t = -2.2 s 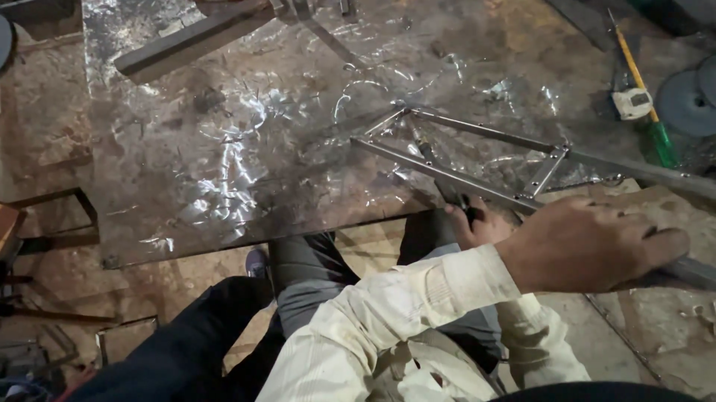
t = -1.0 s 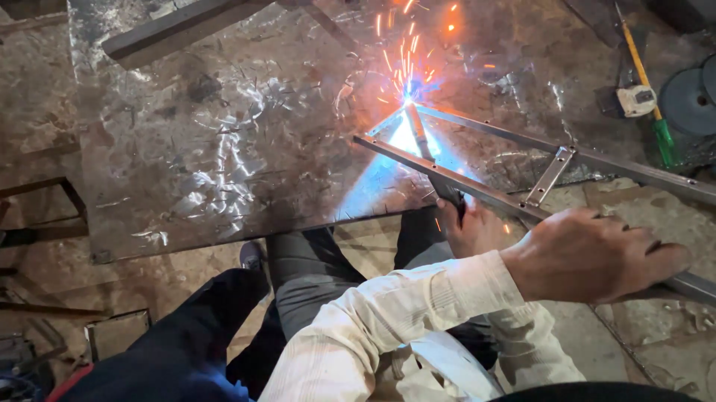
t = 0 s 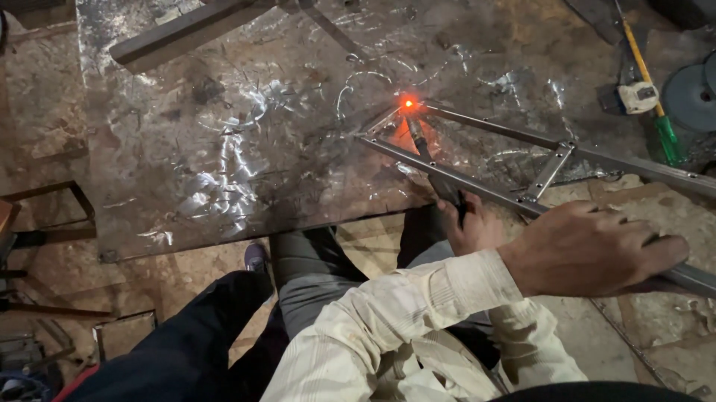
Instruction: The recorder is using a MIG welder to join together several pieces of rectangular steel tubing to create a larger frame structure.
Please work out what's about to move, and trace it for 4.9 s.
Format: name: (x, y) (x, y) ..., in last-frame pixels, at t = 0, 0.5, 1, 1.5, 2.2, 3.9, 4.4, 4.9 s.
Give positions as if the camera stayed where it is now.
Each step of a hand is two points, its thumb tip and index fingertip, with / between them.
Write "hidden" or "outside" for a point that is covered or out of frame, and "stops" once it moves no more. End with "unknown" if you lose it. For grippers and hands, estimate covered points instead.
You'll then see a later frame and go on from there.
MIG welding torch: (439, 179) (439, 179) (439, 178) (437, 178) (439, 178) (481, 182) (457, 183) (465, 158)
rectangular steel tube frame: (548, 173) (547, 172) (550, 173) (546, 172) (552, 171) hidden (381, 119) (367, 139)
left hand: (667, 256)/(652, 243) (663, 261)/(669, 247) (666, 257)/(664, 244) (671, 272)/(653, 243) (673, 252)/(656, 240) unknown
right hand: (444, 202)/(465, 194) (442, 200)/(465, 199) (444, 201)/(466, 194) (442, 200)/(467, 194) (446, 206)/(469, 192) (489, 219)/(485, 203) (462, 210)/(470, 213) (464, 184)/(478, 197)

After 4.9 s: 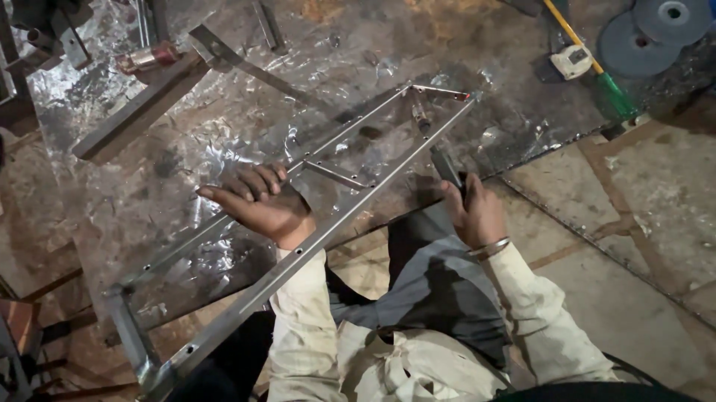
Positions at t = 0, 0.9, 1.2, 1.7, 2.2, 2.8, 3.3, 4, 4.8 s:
MIG welding torch: (441, 159) (438, 156) (439, 155) (439, 153) (439, 151) (436, 157) (438, 156) (450, 173) (459, 180)
rectangular steel tube frame: (333, 175) (334, 171) (330, 172) (336, 173) (337, 172) (332, 172) (334, 173) (270, 113) (278, 136)
left hand: (200, 194)/(248, 197) (204, 185)/(246, 190) (197, 187)/(241, 189) (196, 188)/(243, 195) (195, 188)/(240, 194) (188, 186)/(236, 193) (192, 186)/(239, 196) (182, 170)/(214, 167) (209, 179)/(228, 175)
right hand: (446, 184)/(465, 191) (445, 184)/(459, 189) (445, 184)/(462, 193) (444, 177)/(461, 185) (443, 176)/(451, 176) (440, 180)/(449, 174) (443, 180)/(451, 177) (460, 205)/(461, 205) (468, 210)/(469, 212)

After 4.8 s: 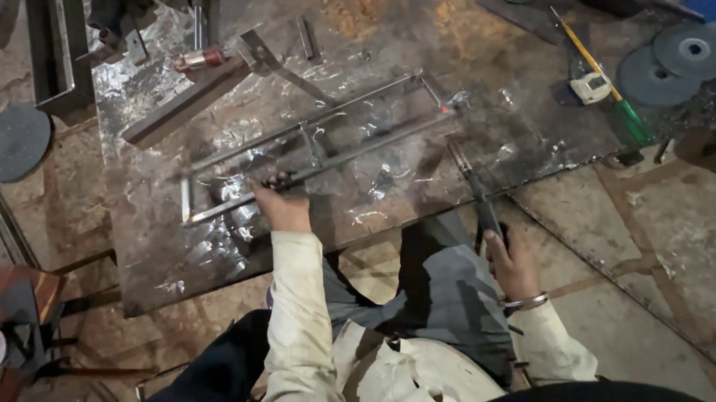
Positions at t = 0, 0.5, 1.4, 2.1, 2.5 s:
MIG welding torch: (482, 203) (481, 209) (482, 202) (479, 185) (473, 189)
rectangular steel tube frame: (313, 145) (307, 130) (299, 114) (298, 115) (302, 141)
left hand: (245, 178)/(264, 176) (251, 145)/(253, 138) (281, 121)/(246, 105) (314, 128)/(292, 123) (306, 133)/(283, 144)
right hand: (489, 233)/(490, 236) (491, 236)/(488, 239) (488, 231)/(489, 242) (487, 214)/(492, 232) (485, 212)/(494, 230)

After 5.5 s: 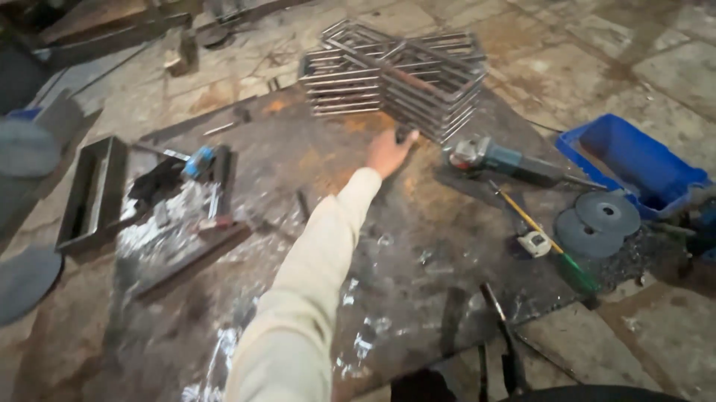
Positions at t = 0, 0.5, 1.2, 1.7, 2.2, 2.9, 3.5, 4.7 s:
MIG welding torch: (509, 348) (548, 314) (509, 305) (512, 293) (512, 298) (523, 296) (531, 281) (512, 253)
rectangular steel tube frame: (401, 56) outside (377, 168) (360, 194) (357, 203) (352, 212) (355, 227) (356, 234)
left hand: (414, 131)/(399, 135) (528, 63)/(501, 46) (273, 242)/(280, 248) (263, 242)/(267, 246) (347, 219)/(332, 217) (347, 193)/(324, 197) (357, 223)/(341, 200) (354, 233)/(339, 209)
right hand: (542, 378)/(541, 381) (562, 310)/(563, 310) (522, 342)/(519, 337) (526, 333)/(519, 328) (523, 335)/(518, 323) (534, 332)/(529, 322) (541, 312)/(530, 307) (515, 280)/(507, 281)

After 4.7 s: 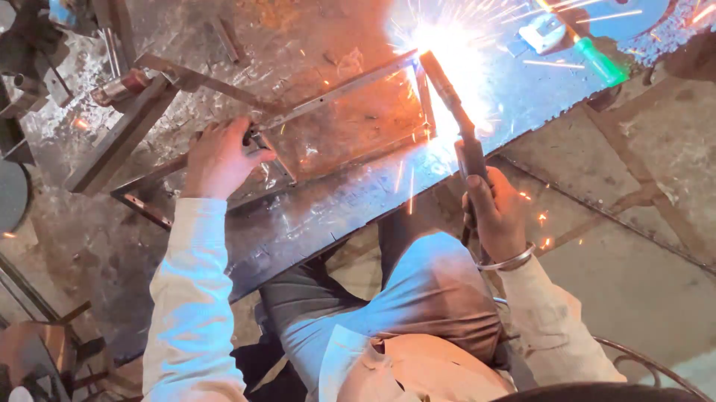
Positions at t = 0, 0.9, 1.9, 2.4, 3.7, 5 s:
MIG welding torch: (468, 143) (469, 145) (468, 147) (468, 148) (504, 185) (479, 180)
left hand: (274, 155)/(246, 128) (277, 154)/(250, 136) (278, 151)/(250, 137) (279, 155)/(252, 126) (281, 142)/(259, 113) (277, 143)/(247, 115)
right hand: (473, 177)/(463, 178) (476, 177)/(470, 175) (472, 179)/(469, 182) (476, 181)/(474, 179) (514, 209)/(503, 218) (484, 205)/(483, 219)

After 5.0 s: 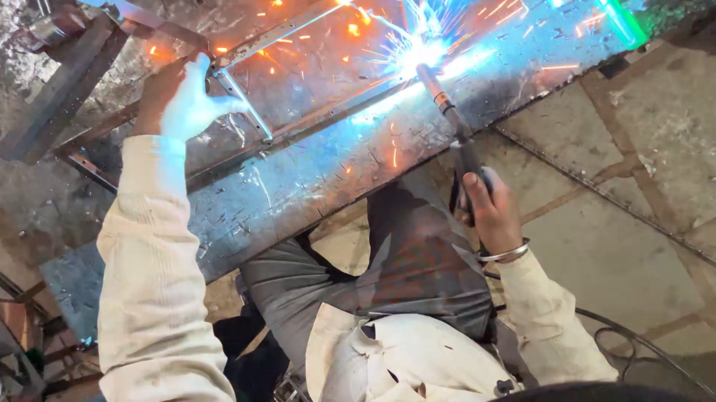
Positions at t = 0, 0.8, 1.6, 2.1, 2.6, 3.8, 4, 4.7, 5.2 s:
MIG welding torch: (464, 147) (464, 147) (466, 149) (469, 150) (485, 144) (603, 155) (586, 158) (520, 154) (508, 158)
rectangular steel tube frame: (245, 105) (242, 105) (241, 105) (241, 105) (240, 101) (322, 47) (341, 87) (294, 105) (274, 90)
left hand: (243, 106)/(204, 72) (242, 109)/(203, 66) (241, 111)/(203, 67) (243, 110)/(200, 63) (246, 109)/(208, 64) (306, 79)/(312, 76) (333, 112)/(352, 105) (273, 97)/(247, 75) (249, 74)/(219, 49)
right hand: (469, 174)/(466, 188) (470, 174)/(467, 188) (473, 175)/(471, 191) (475, 175)/(469, 187) (488, 173)/(481, 173) (590, 177)/(569, 180) (587, 183)/(563, 183) (526, 182)/(510, 192) (514, 185)/(498, 188)

